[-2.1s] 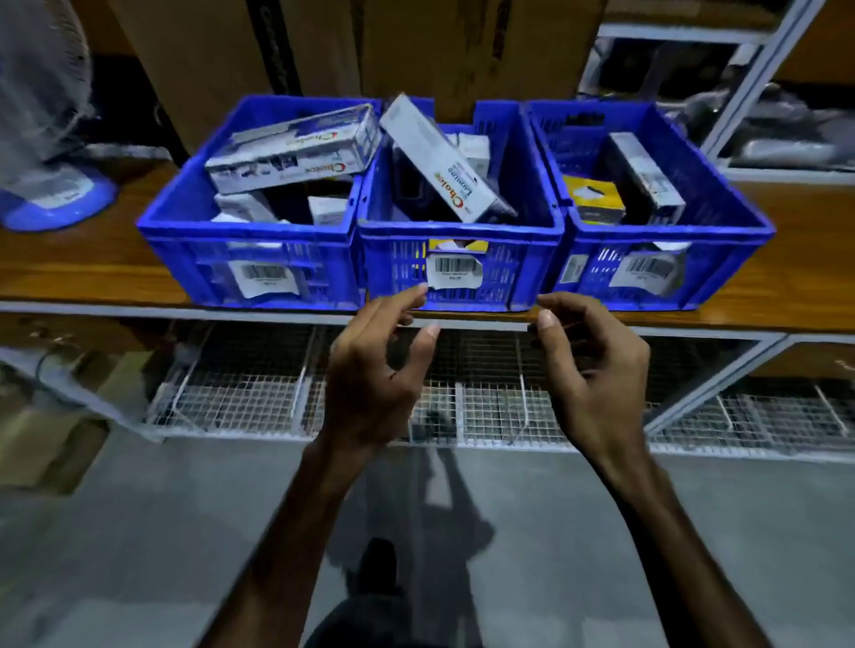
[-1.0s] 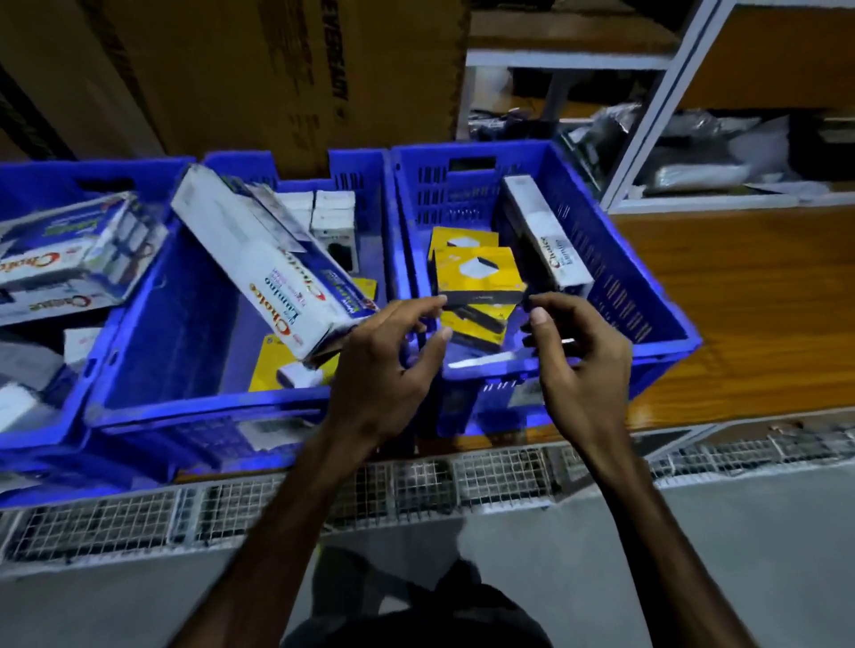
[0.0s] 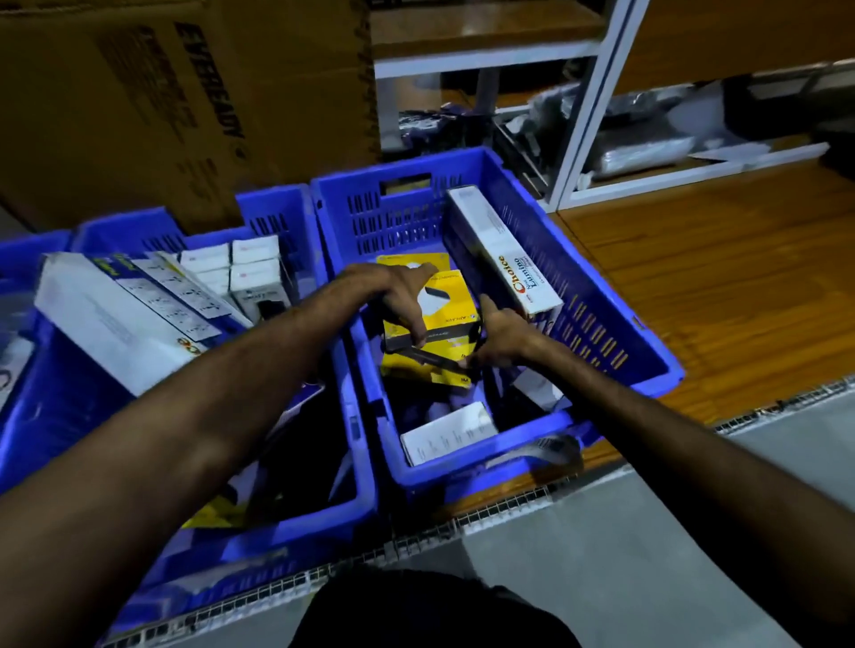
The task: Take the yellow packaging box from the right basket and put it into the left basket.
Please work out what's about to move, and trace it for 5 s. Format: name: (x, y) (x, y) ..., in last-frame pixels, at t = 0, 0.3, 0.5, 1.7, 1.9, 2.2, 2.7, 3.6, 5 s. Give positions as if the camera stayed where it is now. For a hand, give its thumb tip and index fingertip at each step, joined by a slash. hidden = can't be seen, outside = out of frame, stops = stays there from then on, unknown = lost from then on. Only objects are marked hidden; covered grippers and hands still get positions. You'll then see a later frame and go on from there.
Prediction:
yellow charger box: (438, 305) (430, 280) (427, 251) outside outside outside outside (14, 429) (14, 429)
yellow charger box: (427, 363) (426, 355) (426, 345) (192, 421) outside outside outside outside outside
left hand: (423, 350)/(438, 268) (415, 326)/(431, 252) (411, 308)/(426, 199) outside outside outside outside outside outside
right hand: (459, 369)/(484, 302) (437, 352)/(469, 298) (442, 347)/(472, 292) (222, 437)/(258, 423) outside outside outside outside outside

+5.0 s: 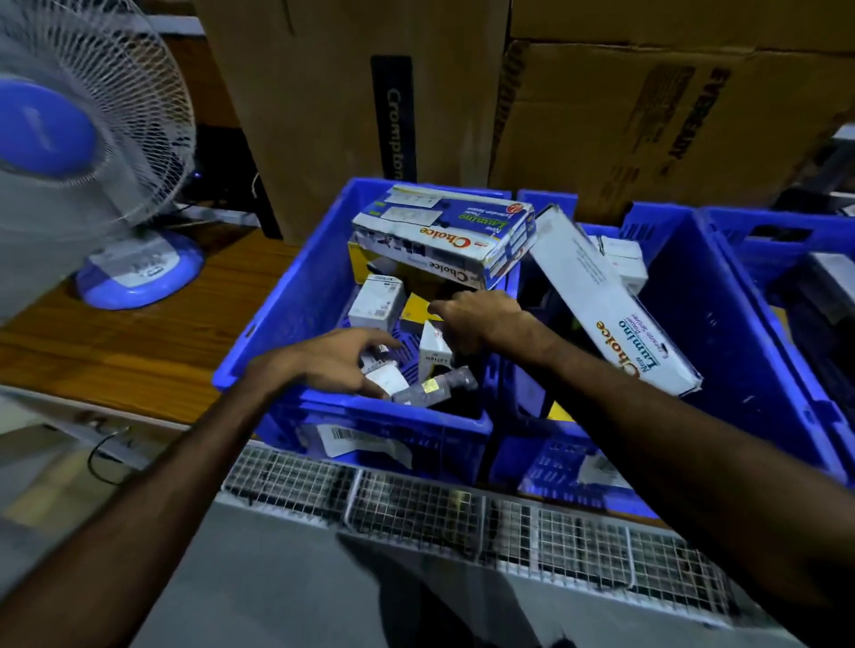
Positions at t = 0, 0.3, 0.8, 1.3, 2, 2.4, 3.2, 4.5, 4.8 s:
small white power bank box: (385, 378) (387, 380) (343, 314) (530, 278) (794, 330) stops
small white power bank box: (436, 347) (427, 341) (448, 274) (670, 306) (678, 281) (672, 297) stops
small white power bank box: (377, 303) (377, 303) (377, 303) (377, 303) (377, 303) (377, 303) (377, 303) (350, 264) (361, 288)
small white power bank box: (360, 368) (360, 368) (360, 368) (360, 368) (360, 368) (360, 368) (360, 368) (361, 322) (424, 333)
left hand: (390, 398)/(403, 342) (383, 406)/(397, 361) (318, 329)/(329, 281) (480, 303)/(475, 234) (546, 327)/(562, 298) (572, 359)/(574, 332) (398, 349)/(401, 334) (349, 253)/(340, 240) (352, 277)/(354, 291)
right hand: (442, 328)/(437, 312) (440, 347)/(439, 322) (470, 283)/(493, 241) (729, 312)/(763, 267) (698, 288)/(709, 260) (707, 289)/(708, 280) (487, 352)/(485, 353) (383, 338)/(393, 301) (450, 349)/(455, 322)

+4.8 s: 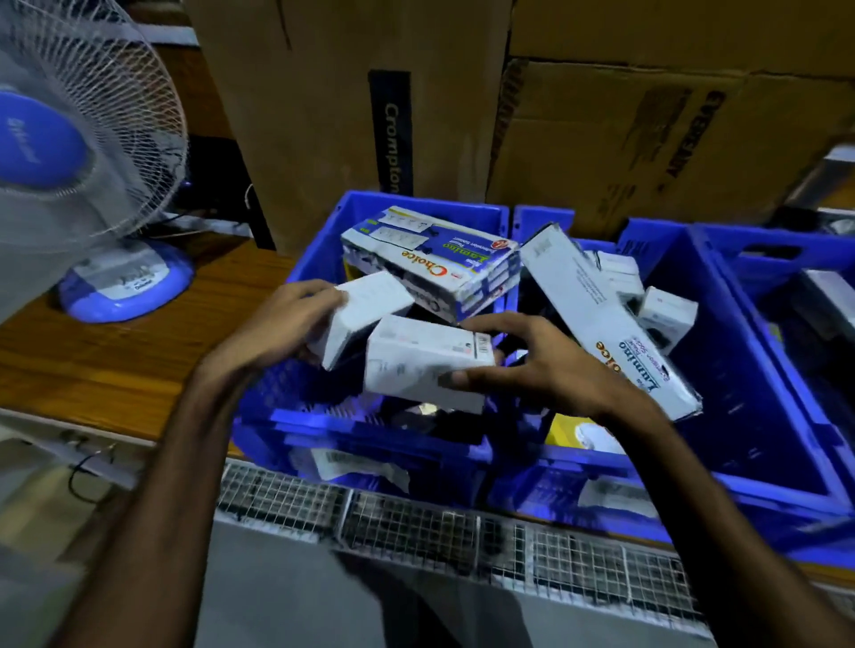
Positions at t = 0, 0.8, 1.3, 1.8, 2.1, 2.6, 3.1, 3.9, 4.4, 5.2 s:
small white power bank box: (361, 315) outside (712, 383) (743, 377) stops
small white power bank box: (427, 363) (785, 395) (738, 422) (726, 432) (719, 438) (708, 447) stops
long white Choice box bundle: (605, 323) (605, 323) (605, 323) (605, 323) (608, 310) (594, 286) (585, 284) (595, 343) stops
yellow charger box: (583, 434) (583, 434) (583, 434) (583, 434) (583, 434) (583, 434) (583, 434) (597, 434) (606, 436) (615, 415)
yellow charger box: hidden hidden hidden hidden hidden hidden hidden (633, 408) (629, 406) (699, 430)
left hand: (350, 297)/(351, 311) (622, 381)/(609, 355) (558, 413)/(567, 403) (600, 413)/(570, 387) (606, 390)/(583, 391) (581, 383)/(577, 375) (605, 433)/(608, 398) (590, 446)/(598, 419) (602, 433)/(608, 427) (594, 427)/(609, 402)
right hand: (452, 376)/(457, 346) (827, 412)/(786, 355) (710, 435)/(687, 408) (687, 440)/(674, 416) (649, 420)/(667, 344) (603, 350)/(637, 304) (631, 376)/(653, 303) (649, 402)/(651, 395) (628, 416)/(628, 389) (675, 430)/(673, 404)

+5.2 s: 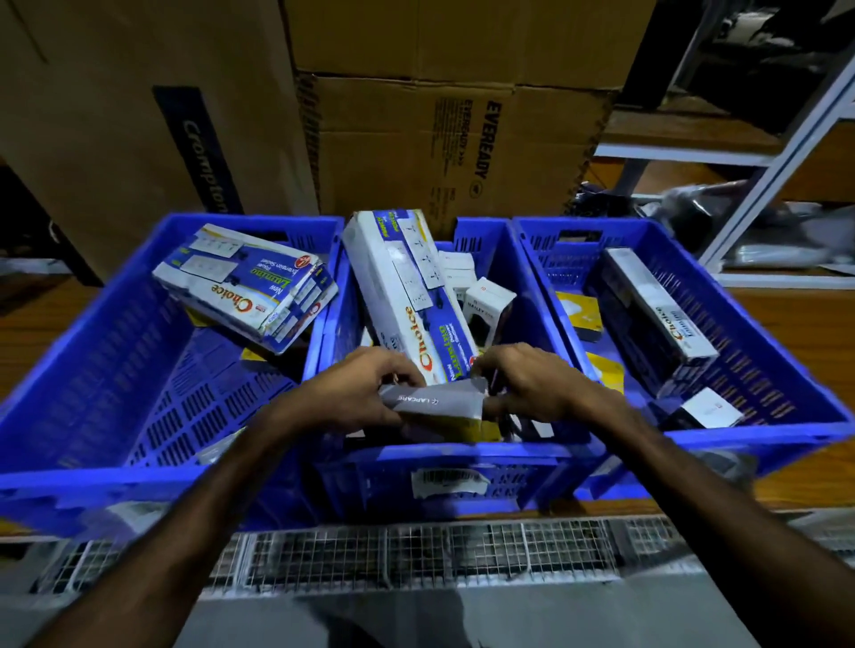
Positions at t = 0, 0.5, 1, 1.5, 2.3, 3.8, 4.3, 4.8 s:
yellow charger box: (434, 405) (306, 340) (114, 362) (140, 423) (151, 432) stops
yellow charger box: (484, 408) (412, 341) (223, 344) (181, 376) (201, 391) stops
yellow charger box: (607, 373) (607, 373) hidden hidden hidden (564, 381) (572, 386) (612, 359)
left hand: (401, 422)/(419, 395) (267, 356)/(267, 312) (76, 388)/(78, 340) (78, 407)/(125, 394) (411, 399)/(415, 398) (568, 323)/(565, 310) unknown
right hand: (476, 409)/(479, 386) (434, 312)/(448, 309) (204, 311)/(253, 318) (209, 364)/(214, 361) (497, 358)/(489, 357) (602, 389)/(591, 352) (603, 409)/(591, 355) (633, 333)/(667, 351)

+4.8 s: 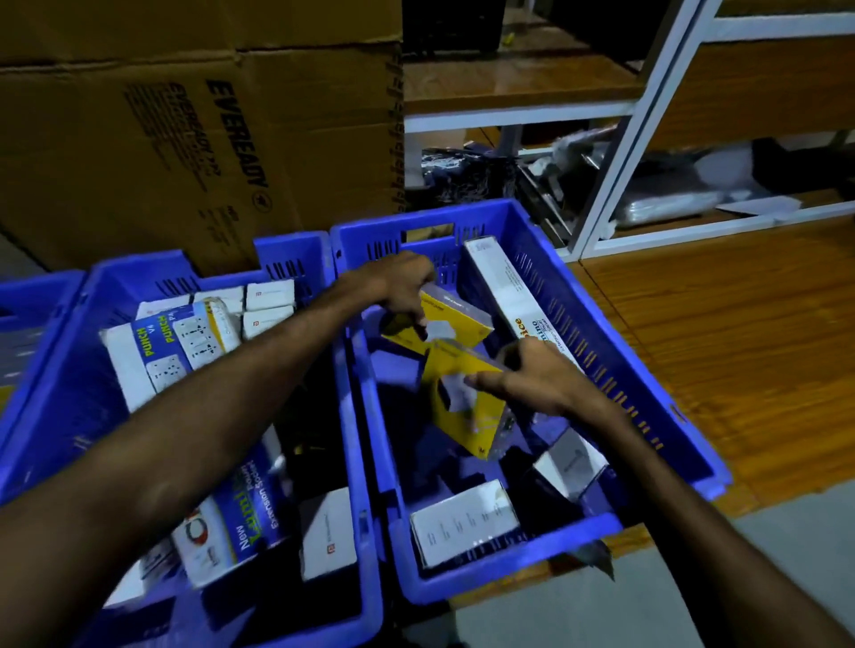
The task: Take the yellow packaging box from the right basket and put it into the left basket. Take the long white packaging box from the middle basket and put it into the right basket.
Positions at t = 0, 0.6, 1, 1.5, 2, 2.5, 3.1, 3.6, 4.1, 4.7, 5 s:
long white Choice box bundle: outside outside outside outside outside outside outside (91, 427) (437, 358) (447, 380) (402, 375)
yellow charger box: (441, 321) (244, 324) outside outside outside outside stops
yellow charger box: (466, 397) (374, 343) (102, 472) outside outside outside stops
left hand: (428, 332)/(419, 302) (199, 383)/(212, 376) outside outside outside outside outside outside (425, 375)/(378, 353) (475, 395)/(445, 360) (414, 446)/(413, 420)
right hand: (468, 378)/(516, 391) (414, 366)/(421, 382) (86, 500)/(121, 506) outside outside outside outside (214, 476)/(218, 463) (528, 414)/(519, 433) (539, 429)/(528, 439) (500, 428)/(492, 439)

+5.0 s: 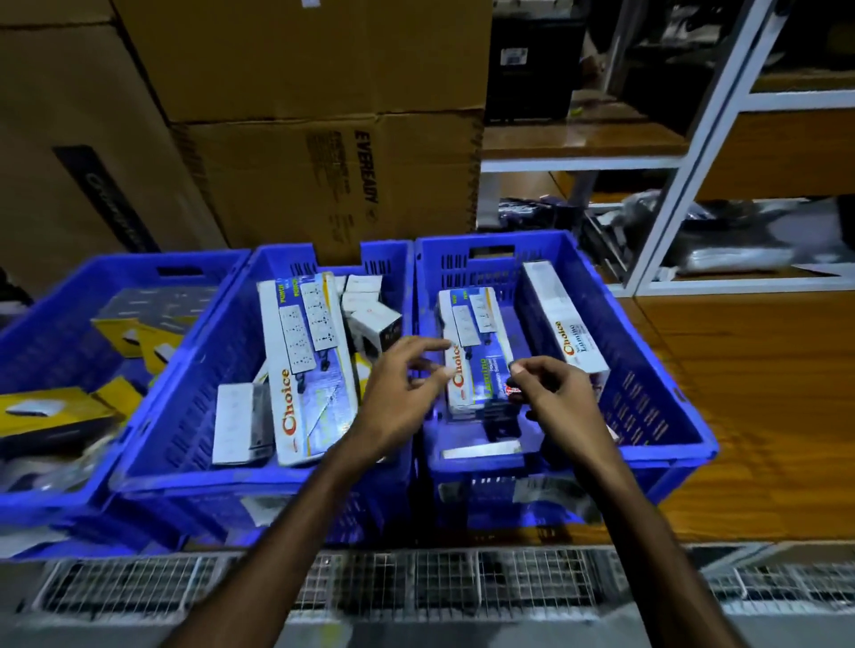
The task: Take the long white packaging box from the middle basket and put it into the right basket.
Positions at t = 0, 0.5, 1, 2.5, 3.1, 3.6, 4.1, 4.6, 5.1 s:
long white Choice box bundle: (307, 366) (307, 366) (311, 366) (507, 325) (500, 326) stops
small white power bank box: (481, 450) (481, 450) (481, 450) (481, 450) (481, 450) (489, 451) (502, 430) (384, 356) (249, 416)
small white power bank box: (575, 432) (575, 432) (575, 432) (575, 432) (575, 432) (575, 432) (573, 416) (536, 336) (318, 373)
left hand: (450, 368)/(452, 349) (300, 351)/(302, 339) (258, 345)/(262, 335) (386, 388)/(392, 383) (446, 392)/(448, 382) (496, 452)/(505, 438) (512, 453)/(522, 413) (373, 366)/(364, 319) (263, 401)/(260, 374)
right hand: (515, 364)/(509, 375) (398, 337)/(394, 342) (309, 367)/(325, 362) (538, 313)/(545, 340) (565, 390)/(560, 382) (615, 444)/(568, 404) (595, 438)/(577, 397) (573, 348)/(558, 362) (302, 355)/(341, 348)

